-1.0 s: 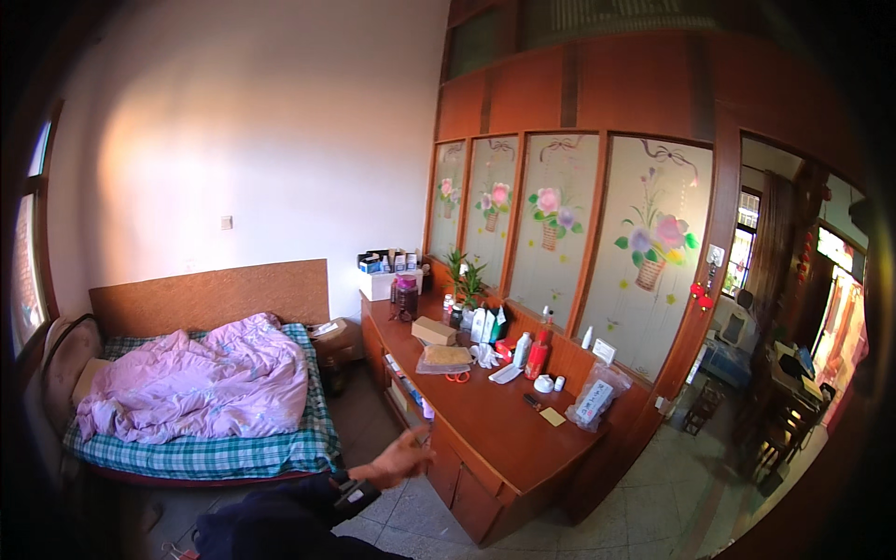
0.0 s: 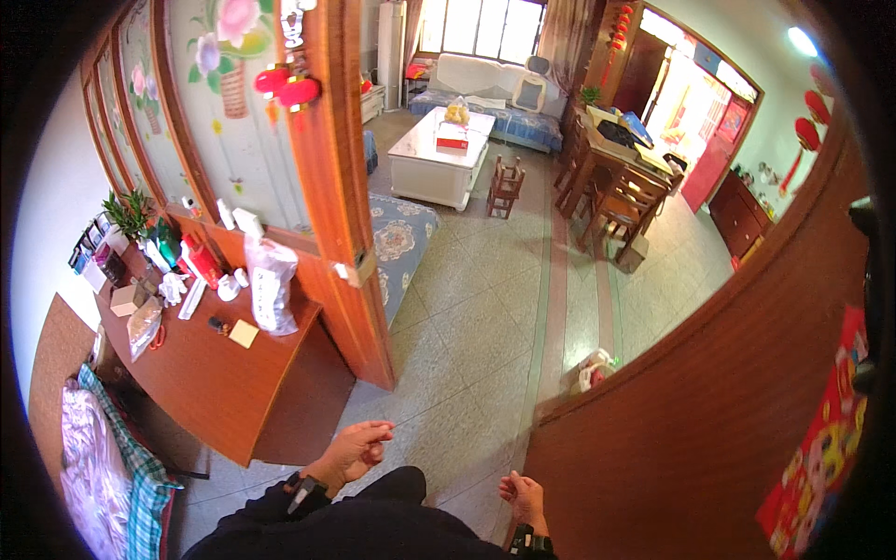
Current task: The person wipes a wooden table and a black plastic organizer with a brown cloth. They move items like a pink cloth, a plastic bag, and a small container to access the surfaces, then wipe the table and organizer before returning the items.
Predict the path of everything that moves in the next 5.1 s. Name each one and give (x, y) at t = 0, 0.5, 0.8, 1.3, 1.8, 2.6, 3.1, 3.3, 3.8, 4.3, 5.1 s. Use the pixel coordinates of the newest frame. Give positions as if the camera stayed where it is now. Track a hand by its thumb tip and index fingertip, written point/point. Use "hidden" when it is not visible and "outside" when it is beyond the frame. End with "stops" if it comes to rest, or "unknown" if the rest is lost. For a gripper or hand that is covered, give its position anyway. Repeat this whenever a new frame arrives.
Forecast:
left hand: (383, 429)/(390, 427) (483, 283)/(491, 285) (528, 233)/(534, 237) (578, 192)/(581, 193) (659, 215)/(658, 214) (747, 287)/(744, 280) (766, 288)/(763, 281) (758, 272)/(755, 266) (740, 234)/(738, 231) (723, 204)/(721, 203) (724, 151)/(727, 155)
right hand: (514, 473)/(509, 478) (573, 358)/(569, 360) (596, 316)/(593, 318) (632, 273)/(629, 275) (649, 329)/(645, 328) (691, 368)/(688, 368) (742, 378)/(740, 376) (757, 358)/(755, 357) (751, 312)/(750, 312) (736, 245)/(735, 246) (726, 222)/(724, 223)

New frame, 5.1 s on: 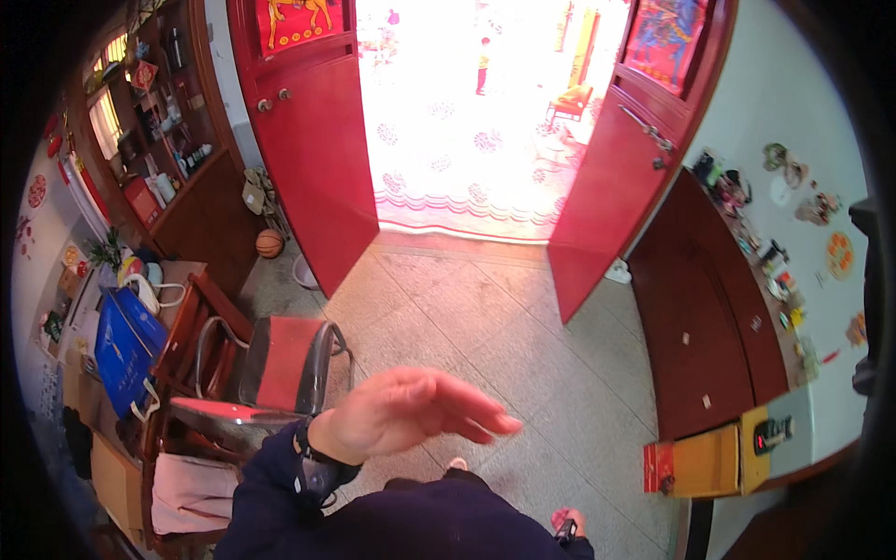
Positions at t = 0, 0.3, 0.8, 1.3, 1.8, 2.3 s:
pink mesh door curtain: (479, 119) (479, 119) (479, 119) (479, 119) (478, 71) (381, 93)
left hand: (420, 375)/(497, 415) (517, 132)/(590, 152) (510, 60)/(539, 61) (532, 62)/(549, 71) (523, 65)/(523, 67) (493, 34)/(487, 29)
right hand: (566, 507)/(560, 508) (554, 366)/(548, 369) (572, 284)/(569, 288) (571, 151)/(576, 156) (512, 91)/(508, 95) (481, 89)/(475, 93)

